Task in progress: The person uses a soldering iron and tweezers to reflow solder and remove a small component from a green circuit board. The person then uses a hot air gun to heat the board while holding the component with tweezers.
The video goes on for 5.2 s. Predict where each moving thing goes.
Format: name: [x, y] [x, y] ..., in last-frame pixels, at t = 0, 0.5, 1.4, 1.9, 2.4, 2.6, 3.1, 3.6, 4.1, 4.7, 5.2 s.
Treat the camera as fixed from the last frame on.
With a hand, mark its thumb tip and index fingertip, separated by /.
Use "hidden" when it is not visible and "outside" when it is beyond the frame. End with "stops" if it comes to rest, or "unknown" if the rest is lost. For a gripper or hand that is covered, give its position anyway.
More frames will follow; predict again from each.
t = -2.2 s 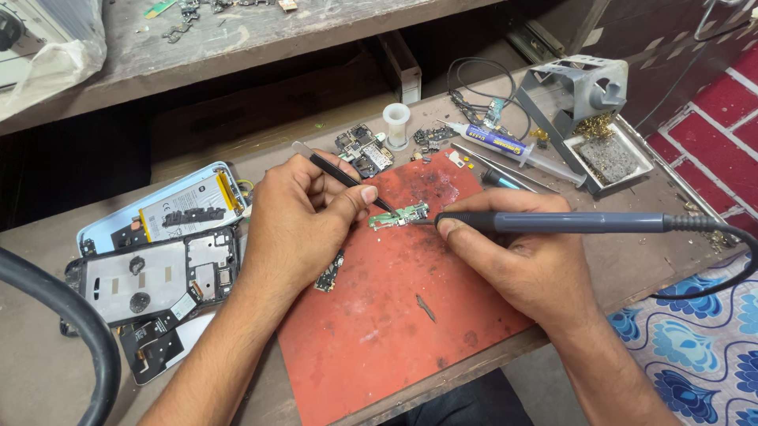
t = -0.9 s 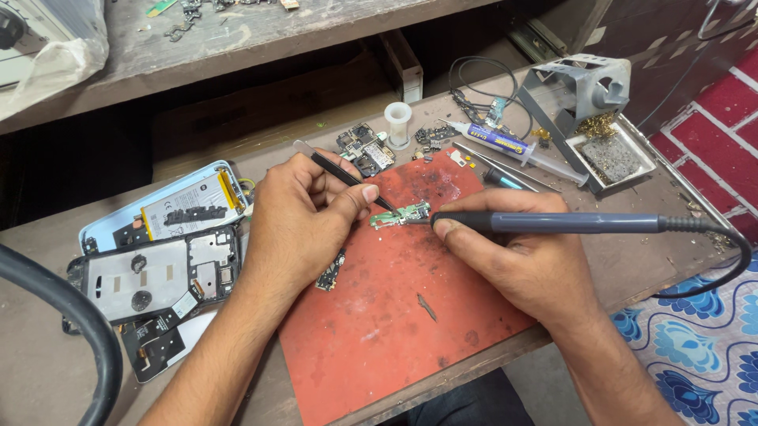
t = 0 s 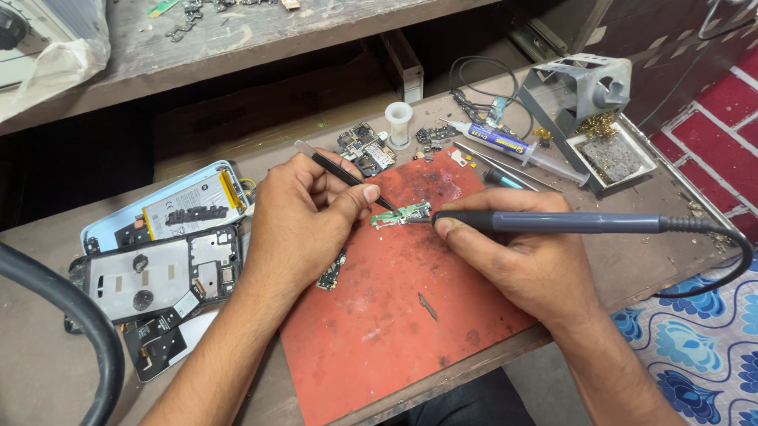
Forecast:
black tweezers: [345, 176] [344, 176] [348, 186] [356, 190] stops
left hand: [369, 190]/[351, 183] [370, 190]/[353, 184] [376, 200]/[363, 191] [381, 207]/[371, 200] [383, 207]/[370, 199] [381, 207]/[371, 202] [384, 205]/[374, 199] [382, 203]/[370, 198] [380, 199]/[367, 197] [383, 205]/[371, 198] [385, 205]/[375, 198]

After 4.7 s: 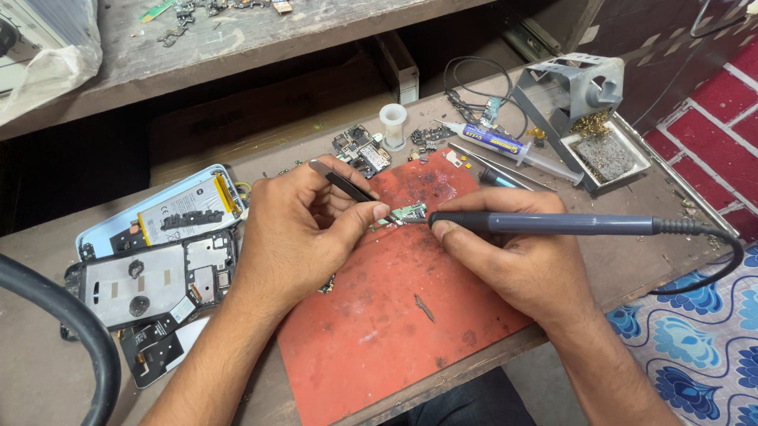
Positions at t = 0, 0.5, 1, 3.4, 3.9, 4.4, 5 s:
blue-grey soldering iron: [544, 224] [542, 224] [549, 223] [439, 203] [451, 209] [539, 194] [637, 174]
black tweezers: [351, 189] [353, 189] [339, 179] hidden hidden hidden [340, 216]
left hand: [378, 206]/[366, 199] [380, 206]/[369, 198] [366, 188]/[354, 178] outside outside outside [264, 176]/[298, 127]
right hand: [441, 230]/[441, 218] [441, 231]/[441, 219] [446, 225]/[443, 210] [322, 218]/[315, 196] [335, 225]/[328, 201] [460, 171]/[450, 129] [475, 169]/[489, 82]

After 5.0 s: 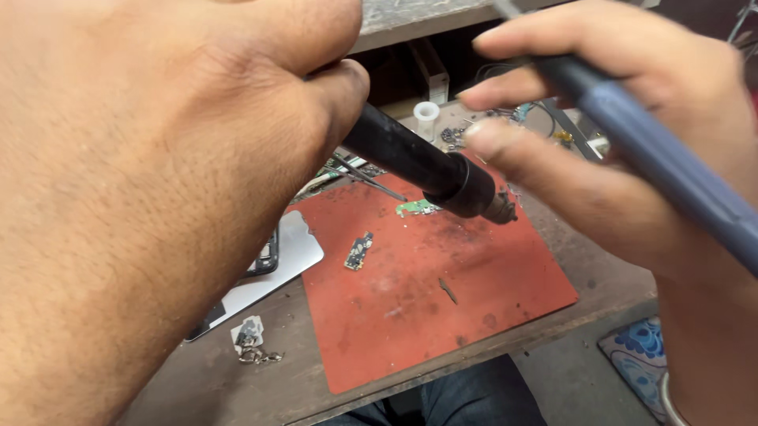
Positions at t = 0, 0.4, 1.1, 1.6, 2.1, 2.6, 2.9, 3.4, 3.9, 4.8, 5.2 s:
blue-grey soldering iron: [651, 144] [575, 175] [607, 157] [680, 134] [635, 204] [590, 204] [586, 205] [579, 206] stops
black tweezers: [355, 174] [416, 175] [388, 166] [371, 147] [328, 153] [334, 164] [334, 167] stops
black hot air gun: [397, 148] [442, 138] [445, 90] [393, 74] [346, 94] [349, 108] stops
left hand: [289, 129]/[322, 86] [337, 111]/[361, 88] [461, 179]/[451, 102] [434, 121]/[414, 73] [375, 132]/[351, 87] [387, 138]/[364, 94] [386, 142]/[357, 97] [385, 143]/[356, 99] [386, 143]/[357, 98] [389, 142]/[360, 101] [384, 149]/[356, 105]
right hand: [489, 140]/[507, 55] [429, 182]/[429, 102] [439, 127]/[430, 66] [559, 42]/outside [525, 195]/[514, 181] [490, 207]/[488, 204] [488, 209]/[489, 202] [484, 211]/[487, 207] stops

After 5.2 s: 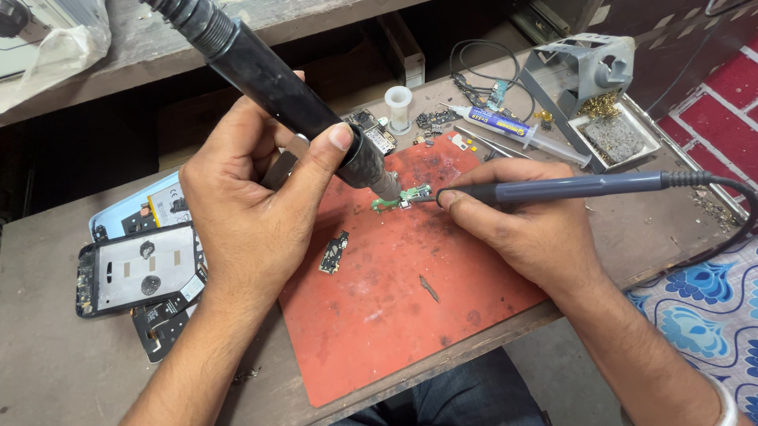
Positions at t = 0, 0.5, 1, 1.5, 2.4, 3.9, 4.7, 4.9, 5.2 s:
blue-grey soldering iron: [545, 189] [546, 189] [547, 190] [546, 191] [548, 190] [546, 207] stops
left hand: [335, 139]/[299, 91] [330, 128]/[296, 80] [332, 132]/[298, 84] [332, 133]/[298, 83] [329, 130]/[295, 80] [329, 130]/[295, 82] [329, 129]/[293, 76] [329, 130]/[294, 80] [332, 128]/[297, 74]

